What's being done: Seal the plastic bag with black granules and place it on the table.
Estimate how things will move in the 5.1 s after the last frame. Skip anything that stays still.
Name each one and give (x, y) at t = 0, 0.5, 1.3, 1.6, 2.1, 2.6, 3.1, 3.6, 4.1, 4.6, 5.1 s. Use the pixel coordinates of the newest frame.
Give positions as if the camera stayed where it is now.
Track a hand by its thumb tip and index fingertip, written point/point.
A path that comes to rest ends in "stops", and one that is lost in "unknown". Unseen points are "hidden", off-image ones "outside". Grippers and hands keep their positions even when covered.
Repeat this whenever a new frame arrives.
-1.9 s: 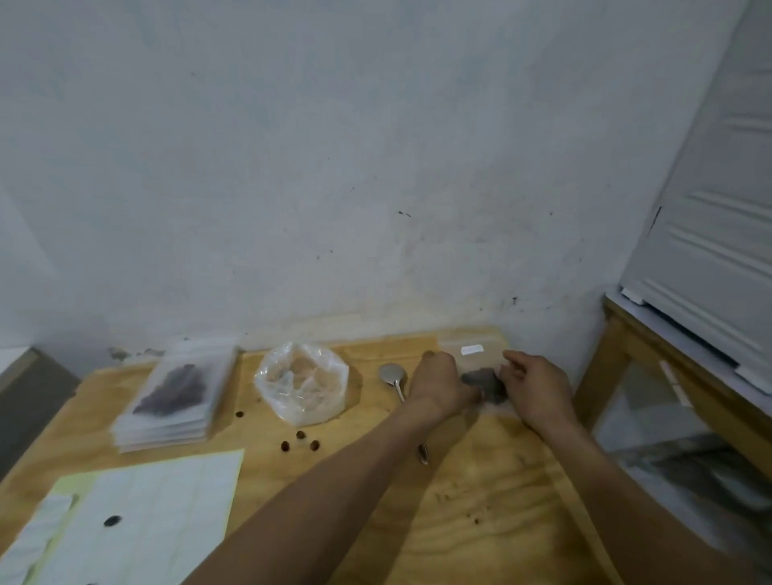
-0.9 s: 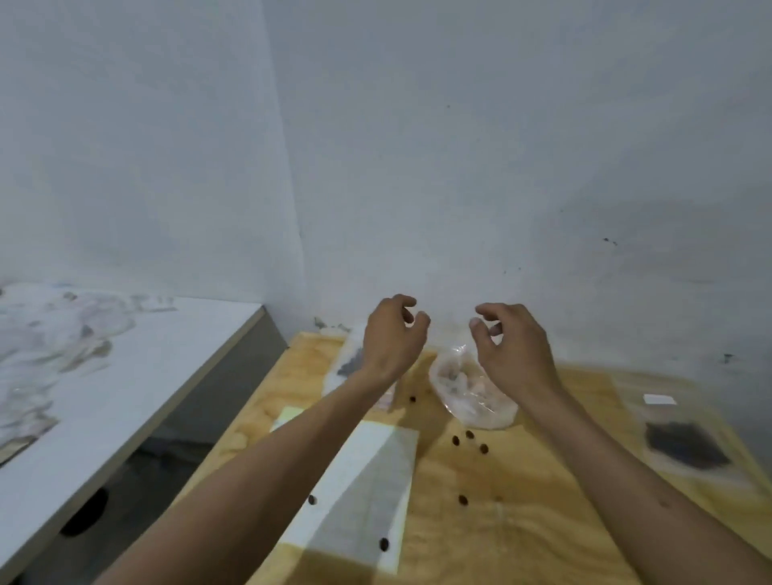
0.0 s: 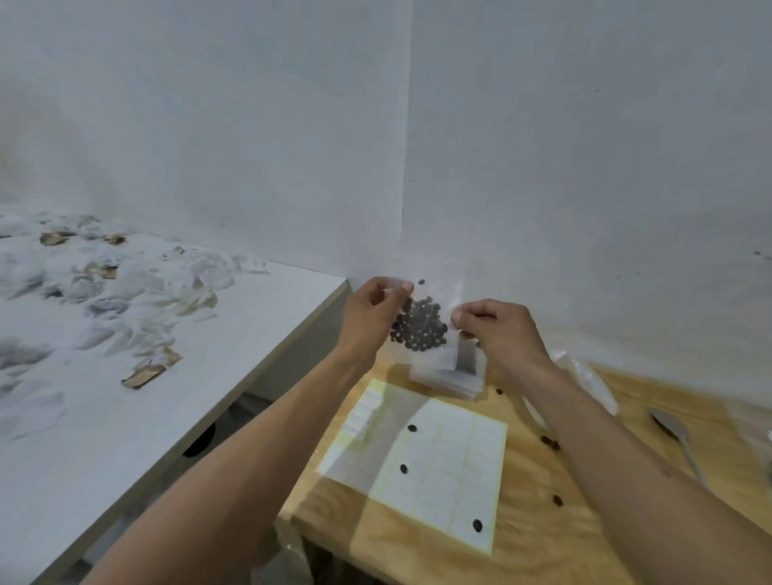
clear pouch of dark beans: (423, 318) (355, 329) (384, 344) (430, 349) (443, 355) (451, 356) (461, 360) (463, 364) (471, 364) (597, 353) outside
small white sticker label: hidden (379, 398) (401, 323) (430, 307) (457, 312) (456, 313) (460, 314) (461, 315) (475, 313) (603, 309) outside
left hand: (411, 285)/(407, 293) (329, 298)/(332, 303) (359, 306)/(365, 312) (410, 301)/(419, 308) (449, 308)/(452, 317) (452, 314)/(456, 319) (454, 312)/(458, 322) (457, 314)/(465, 330) (468, 310)/(473, 324) (601, 364)/(556, 318) outside
right hand: (454, 315)/(454, 315) (384, 400)/(400, 417) (408, 329)/(416, 321) (437, 306)/(449, 299) (462, 308)/(471, 302) (467, 309)/(483, 301) (473, 307)/(472, 315) (469, 311)/(477, 316) (489, 310)/(487, 313) (636, 361)/(643, 342) outside

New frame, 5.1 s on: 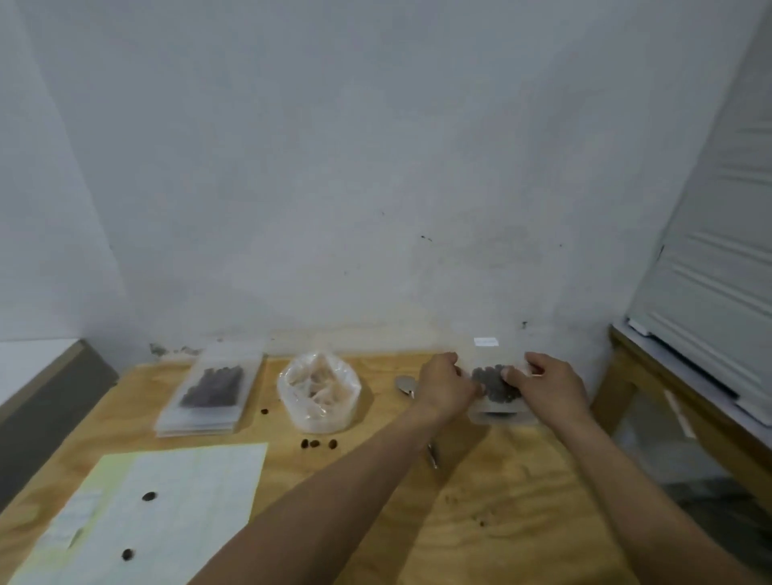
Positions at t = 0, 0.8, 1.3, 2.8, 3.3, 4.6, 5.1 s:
clear pouch of dark beans: (493, 374) (483, 380) (478, 387) stops
clear pouch of dark beans: (216, 385) (216, 385) (216, 385) (66, 386) (28, 417) (163, 399) (178, 399)
small white sticker label: (486, 341) (474, 356) stops
small white sticker label: (82, 505) (82, 505) (82, 505) (82, 505) (73, 502) (157, 354) (169, 351)
left hand: (482, 388)/(470, 384) (473, 391)/(458, 386) (341, 311)/(340, 299) (0, 366)/(13, 368) outside (132, 351)/(145, 356) (145, 349)/(159, 364)
right hand: (506, 370)/(523, 363) (499, 375)/(511, 395) (381, 321)/(386, 309) (111, 474)/(119, 474) (110, 489)/(98, 500) (158, 347)/(162, 345) (157, 342)/(187, 341)

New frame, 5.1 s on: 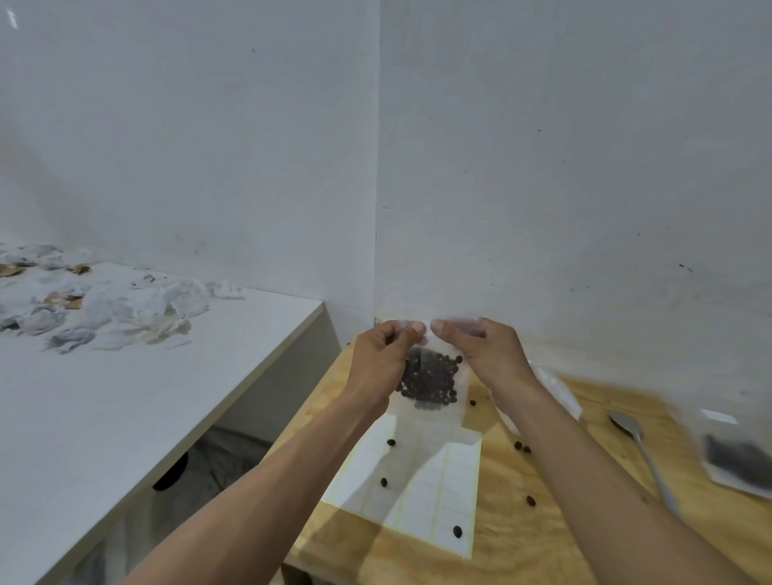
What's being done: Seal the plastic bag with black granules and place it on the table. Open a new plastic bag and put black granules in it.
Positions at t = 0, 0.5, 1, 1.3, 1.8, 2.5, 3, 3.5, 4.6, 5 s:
clear pouch of dark beans: (431, 370) (440, 380) (515, 354) (686, 395) (749, 444) (734, 446) stops
clear pouch of dark beans: (422, 371) (422, 371) (422, 371) (422, 371) (422, 371) (422, 371) (422, 371) (429, 368) (315, 348) (315, 355)
small white sticker label: (428, 328) (438, 335) (507, 314) (662, 355) (721, 412) (713, 412) stops
left hand: (419, 323)/(423, 337) (428, 330)/(428, 350) (500, 333)/(477, 325) (663, 408)/(658, 372) (736, 439)/(706, 434) (711, 394)/(654, 365) (483, 336)/(464, 320) (411, 368)/(392, 361) (293, 341)/(298, 343) (292, 347)/(298, 347)
right hand: (433, 320)/(443, 323) (449, 327)/(446, 338) (536, 366)/(540, 346) (706, 400)/(715, 380) (766, 446)/outside (768, 420)/outside (535, 343)/(529, 337) (451, 386)/(451, 384) (353, 433)/(369, 430) (360, 428)/(370, 427)

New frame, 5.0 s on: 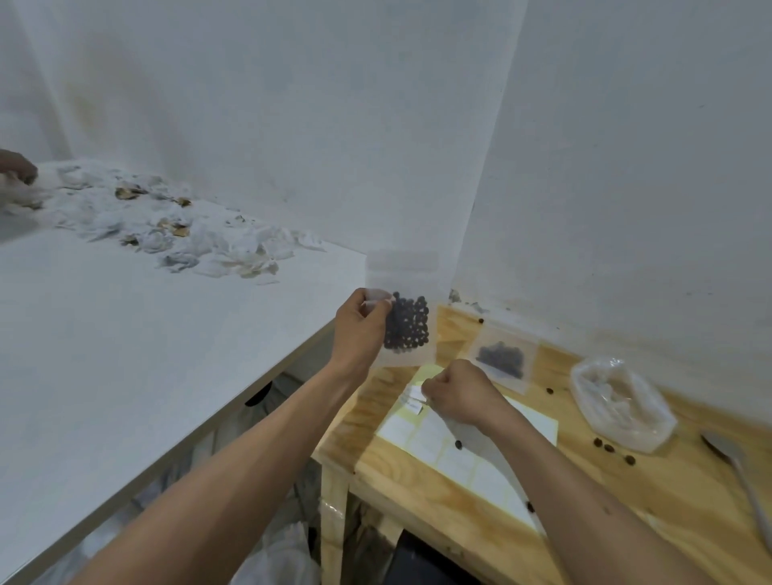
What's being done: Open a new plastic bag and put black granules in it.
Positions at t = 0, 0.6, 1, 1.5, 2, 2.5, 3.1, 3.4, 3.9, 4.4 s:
clear pouch of dark beans: (404, 312) (468, 338) (493, 344) (505, 348) (527, 359) (666, 379) outside outside outside outside
small white sticker label: (417, 392) (479, 301) (507, 307) (518, 307) (541, 316) (676, 339) outside outside outside outside
left hand: (385, 300)/(390, 302) (464, 297)/(473, 304) (504, 291)/(506, 303) (509, 305)/(514, 322) (531, 314)/(526, 339) (659, 362)/(626, 336) outside outside outside (502, 336)/(485, 337)
right hand: (437, 390)/(453, 391) (489, 300)/(490, 300) (518, 301)/(517, 303) (534, 301)/(544, 307) (557, 309)/(548, 324) (704, 382)/(718, 367) outside outside outside (557, 341)/(551, 334)

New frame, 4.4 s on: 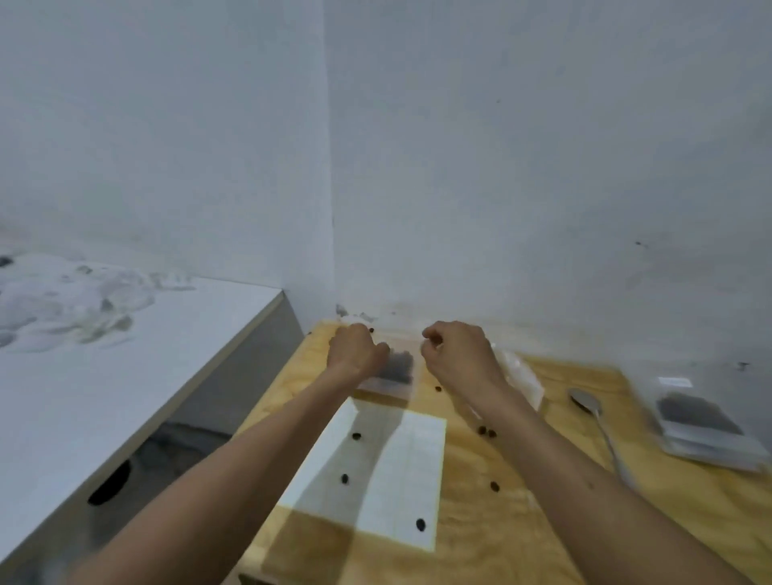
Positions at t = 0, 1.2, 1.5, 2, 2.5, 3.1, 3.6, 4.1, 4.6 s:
clear pouch of dark beans: (394, 367) (359, 343) (292, 337) (268, 359) (327, 370) (356, 364) (377, 359) (398, 362) (541, 343)
small white sticker label: (290, 448) (290, 448) (290, 448) (289, 440) (331, 329) (361, 324) (375, 316) (394, 319) (532, 310)
left hand: (382, 346)/(368, 350) (345, 321)/(341, 319) (285, 321)/(280, 314) (252, 327)/(255, 340) (309, 322)/(317, 331) (352, 320)/(353, 330) (365, 316)/(367, 323) (383, 316)/(387, 333) (512, 347)/(483, 313)
right hand: (427, 342)/(425, 335) (384, 335)/(387, 326) (316, 422)/(327, 430) (299, 432)/(322, 447) (340, 326)/(341, 324) (370, 320)/(373, 321) (382, 312)/(390, 331) (402, 312)/(406, 325) (563, 345)/(573, 323)

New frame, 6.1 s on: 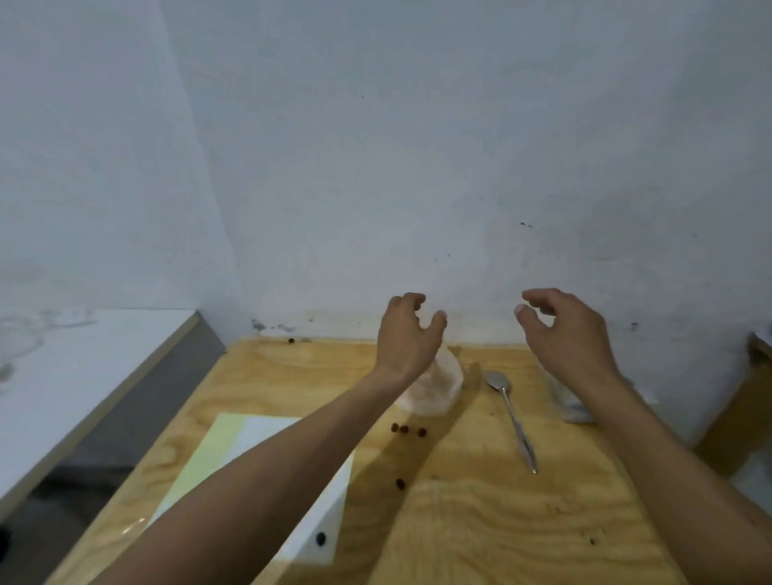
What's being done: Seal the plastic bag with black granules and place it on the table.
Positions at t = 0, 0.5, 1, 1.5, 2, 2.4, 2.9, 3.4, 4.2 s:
dark coffee bean: (354, 394) (354, 394) (354, 394) (354, 394) (354, 394) (354, 394) (354, 394) (335, 386) hidden
left hand: (443, 309)/(422, 296) (270, 382)/(243, 361) (271, 383)/(245, 359) (272, 382)/(245, 358) (271, 383)/(244, 360) (270, 384)/(243, 362) (269, 384)/(243, 363) (268, 382)/(255, 359) (334, 393)/(317, 365)
right hand: (522, 307)/(524, 295) (308, 349)/(310, 337) (286, 336)/(290, 342) (288, 336)/(285, 349) (245, 461)/(249, 447) (244, 433)/(268, 440) (225, 518)/(228, 499) (328, 377)/(331, 400) (395, 364)/(388, 365)

